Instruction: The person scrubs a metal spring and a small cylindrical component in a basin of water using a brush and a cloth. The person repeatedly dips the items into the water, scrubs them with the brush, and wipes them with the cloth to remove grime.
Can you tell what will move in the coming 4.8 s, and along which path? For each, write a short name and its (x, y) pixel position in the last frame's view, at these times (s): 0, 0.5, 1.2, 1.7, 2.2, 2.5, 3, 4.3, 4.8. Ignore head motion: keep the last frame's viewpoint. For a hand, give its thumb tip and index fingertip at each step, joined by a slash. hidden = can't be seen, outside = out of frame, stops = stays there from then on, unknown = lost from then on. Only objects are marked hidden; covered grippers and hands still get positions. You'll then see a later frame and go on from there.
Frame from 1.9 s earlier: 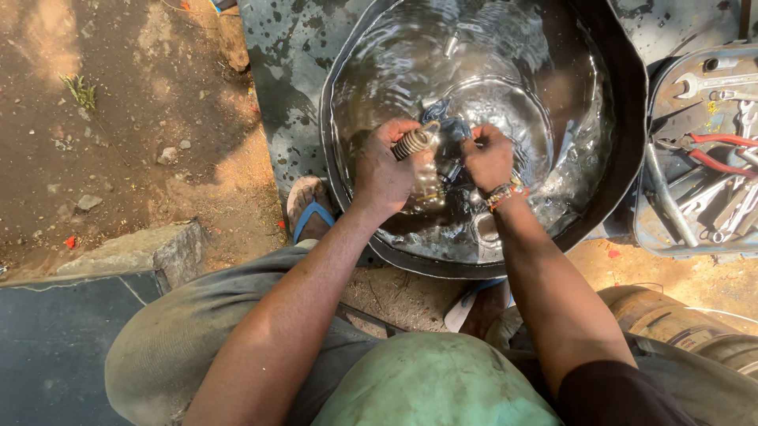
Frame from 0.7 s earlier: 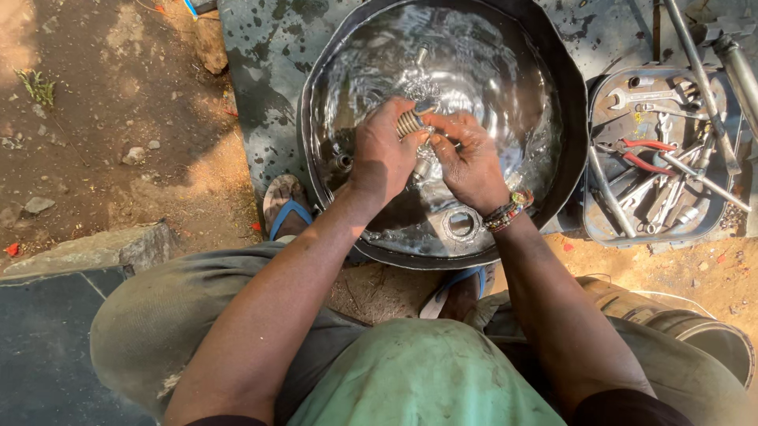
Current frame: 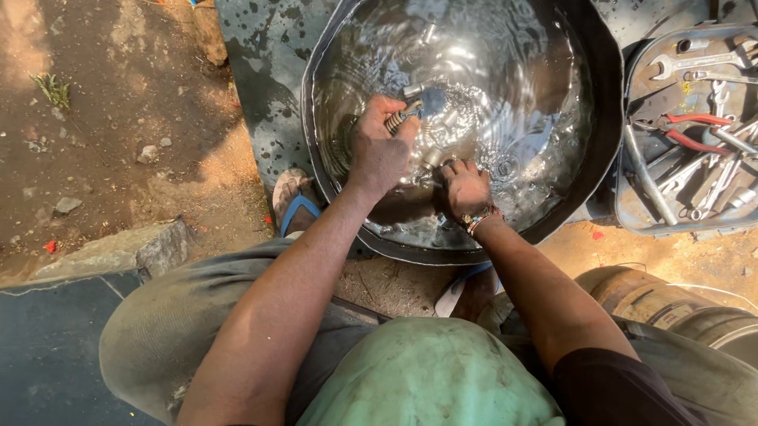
double-coil metal spring: (397, 121) (412, 134) (432, 132) (439, 134) (439, 155) (448, 161) (449, 154) (436, 190) (422, 177)
small blue cloth: (430, 102) (435, 131) (455, 132) (456, 133) (464, 158) (467, 177) (463, 120) (470, 198) (464, 191)
green and yellow screwdriver: hidden (521, 152) (524, 157) (536, 146) (529, 159) (519, 166) (564, 166) (505, 197) (499, 197)
left hand: (413, 122)/(406, 110) (431, 136)/(433, 124) (453, 137)/(454, 128) (462, 141)/(457, 133) (465, 172)/(469, 157) (473, 183)/(478, 169) (473, 176)/(468, 151) (463, 214)/(476, 183) (460, 200)/(466, 179)
right hand: (438, 192)/(438, 165) (545, 169)/(550, 144) (546, 173)/(545, 152) (564, 165)/(561, 143) (561, 180)/(557, 152) (554, 181)/(552, 151) (605, 191)/(606, 157) (553, 218)/(535, 188) (532, 226)/(530, 210)

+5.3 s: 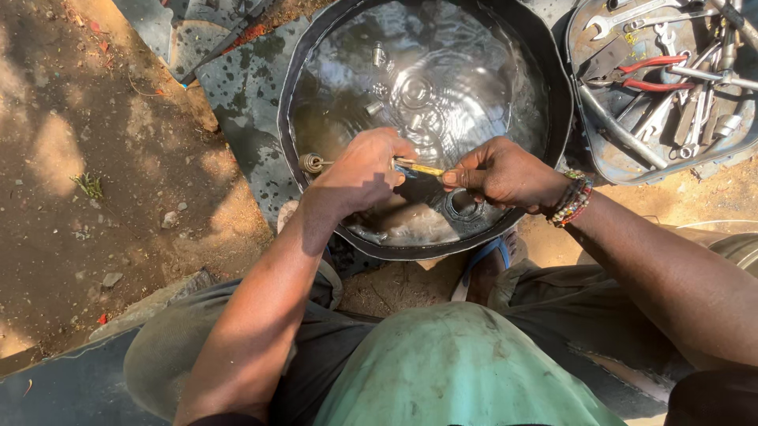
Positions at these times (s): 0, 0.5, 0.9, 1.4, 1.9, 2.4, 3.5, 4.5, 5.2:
double-coil metal spring: (353, 163) (358, 131) (383, 115) (369, 80) (344, 56) (308, 61) (332, 41) (335, 17) (334, 48)
small blue cloth: (405, 170) (415, 159) (423, 149) (408, 146) (412, 126) (394, 119) (416, 126) (414, 111) (404, 121)
green and yellow screwdriver: (434, 172) (444, 192) (437, 185) (430, 176) (439, 179) (449, 183) hidden hidden (460, 195)
left hand: (398, 175)/(413, 157) (426, 154)/(426, 152) (367, 85)/(353, 95) (352, 56)/(373, 74) (357, 19)/(386, 43) (287, 22)/(331, 46) (308, 24)/(354, 21) (335, 14)/outside (241, 10)/(340, 3)
right hand: (453, 181)/(459, 197) (441, 219)/(420, 129) (424, 169)/(432, 160) (421, 141)/(411, 172) (409, 133)/(418, 150) (410, 114)/(406, 144) (415, 138)/(412, 120) (418, 119)/(420, 113) (409, 121)/(401, 143)

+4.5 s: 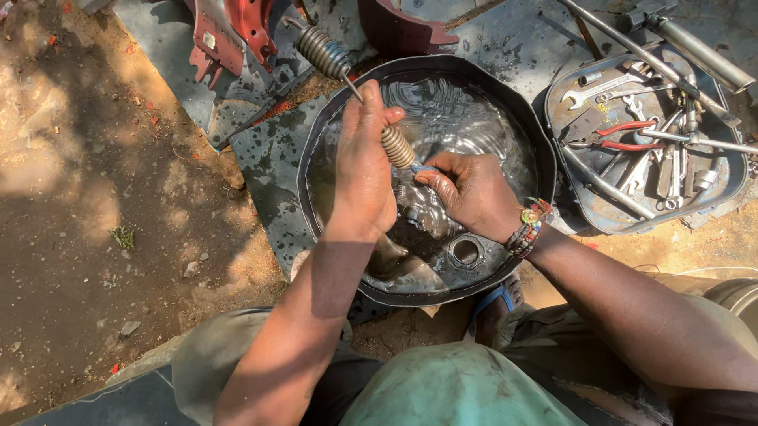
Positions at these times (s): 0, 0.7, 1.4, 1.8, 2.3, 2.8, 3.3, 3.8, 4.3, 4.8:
double-coil metal spring: (360, 98) (358, 121) (358, 136) (355, 136) (367, 129) (362, 142) (367, 147) (375, 144) (368, 132) (372, 152)
small blue cloth: (420, 170) (412, 178) (409, 187) (412, 180) (423, 172) (422, 179) (424, 181) (434, 173) (427, 165) (427, 192)
left hand: (361, 97)/(381, 85) (292, 93)/(365, 90) (285, 90)/(371, 107) (290, 95)/(349, 99) (309, 82)/(355, 73) (273, 89)/(298, 91) (289, 100)/(309, 112) (301, 104)/(320, 115) (295, 106)/(337, 97) (318, 87)/(362, 111)
right hand: (424, 177)/(425, 172) (415, 178)/(409, 196) (409, 196)/(413, 198) (421, 194)/(415, 177) (426, 186)/(417, 175) (426, 191)/(419, 180) (426, 189)/(420, 195) (431, 184)/(429, 181) (427, 173)/(428, 154) (426, 206)/(419, 198)

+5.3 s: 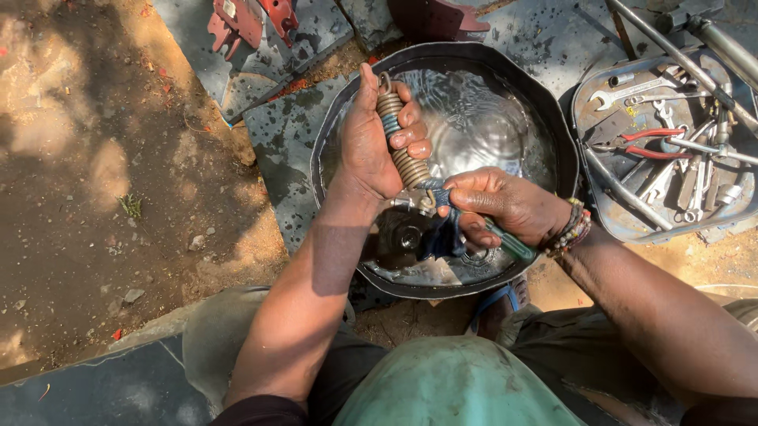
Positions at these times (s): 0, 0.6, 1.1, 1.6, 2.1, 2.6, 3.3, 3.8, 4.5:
double-coil metal spring: (400, 140) (357, 133) (376, 146) (405, 180) (406, 181) (429, 165) (427, 132) (408, 142) (397, 169)
small blue cloth: (443, 207) (456, 149) (460, 199) (462, 225) (462, 225) (454, 191) (435, 97) (440, 167) hidden
green and yellow screwdriver: (495, 232) hidden hidden (469, 241) (498, 218) (531, 192) hidden hidden hidden
left hand: (354, 72)/(396, 100) (306, 101)/(343, 106) (335, 113)/(368, 110) (370, 143)/(389, 143) (387, 155)/(391, 152) (417, 140)/(429, 127) (440, 143)/(432, 125) (400, 121)/(392, 114) (374, 144)/(395, 144)
right hand: (457, 193)/(445, 216) (480, 175)/(487, 168) (507, 194)/(501, 168) (479, 252)/(476, 242) (501, 182)/(519, 180) (470, 217)/(460, 201) (431, 83)/(432, 99) (427, 172)/(430, 159) (471, 187)/(468, 165)

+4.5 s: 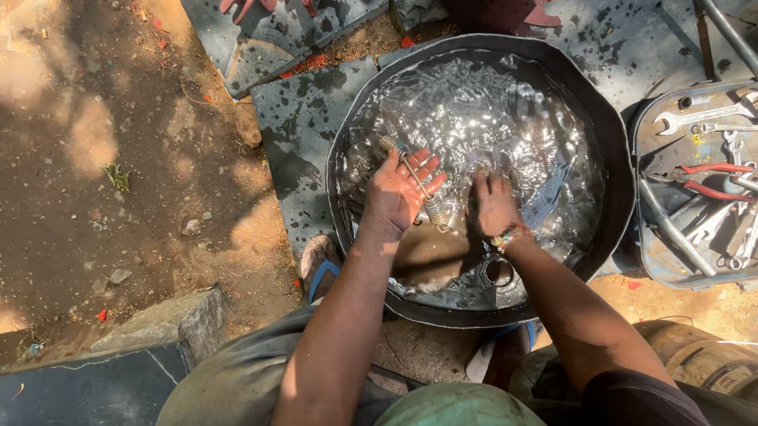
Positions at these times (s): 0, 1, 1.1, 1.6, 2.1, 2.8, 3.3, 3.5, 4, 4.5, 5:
double-coil metal spring: (413, 180) (408, 169) (404, 166) (419, 162) (422, 182) (406, 164) (448, 179) (455, 179) (442, 168) (425, 185) (480, 233)
small blue cloth: hidden (472, 177) (441, 178) (459, 173) (487, 160) (453, 199) (465, 220) (473, 225) (491, 223) (501, 247) (564, 267)
left hand: (392, 150)/(415, 151) (376, 148)/(395, 153) (373, 142)/(391, 151) (373, 139)/(401, 125) (392, 157)/(386, 162) (369, 142)/(395, 139) (410, 136)/(461, 136) (424, 139)/(471, 138) (411, 136)/(432, 144) (443, 188)/(432, 168) (463, 240)/(450, 222)
right hand: (484, 199)/(484, 174) (476, 150)/(470, 162) (446, 180)/(452, 171) (486, 148)/(478, 152) (482, 164)/(478, 159) (457, 213)/(458, 175) (454, 246)/(451, 232) (453, 246)/(451, 225) (483, 205)/(471, 205) (485, 214)/(475, 219) (549, 227)/(531, 231)

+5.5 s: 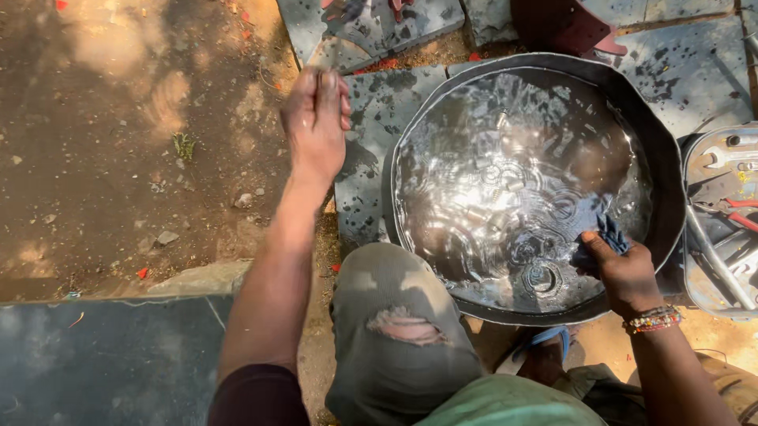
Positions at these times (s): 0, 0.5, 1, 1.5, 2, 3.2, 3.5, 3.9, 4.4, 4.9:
double-coil metal spring: (397, 155) (279, 102) (340, 175) (362, 132) (528, 119) (538, 147) (529, 141) (504, 142) (505, 151) (512, 152)
small blue cloth: (602, 240) (578, 233) (552, 229) (563, 179) (542, 174) (577, 123) (658, 105) (554, 182) (598, 171) (541, 114)
left hand: (335, 89)/(345, 100) (284, 116)/(302, 126) (335, 187)/(339, 189) (367, 135)/(376, 132) (529, 112)/(528, 108) (522, 147)/(537, 143) (534, 158)/(527, 145) (511, 157)/(498, 128) (505, 162)/(512, 146) (523, 155)/(527, 133)
right hand: (589, 237)/(584, 243) (561, 236)/(560, 246) (543, 236)/(559, 236) (542, 188)/(564, 172) (542, 184)/(551, 162) (598, 70)/(581, 111) (619, 105)/(624, 108) (537, 192)/(536, 176) (618, 153)/(609, 150) (554, 67)/(538, 104)

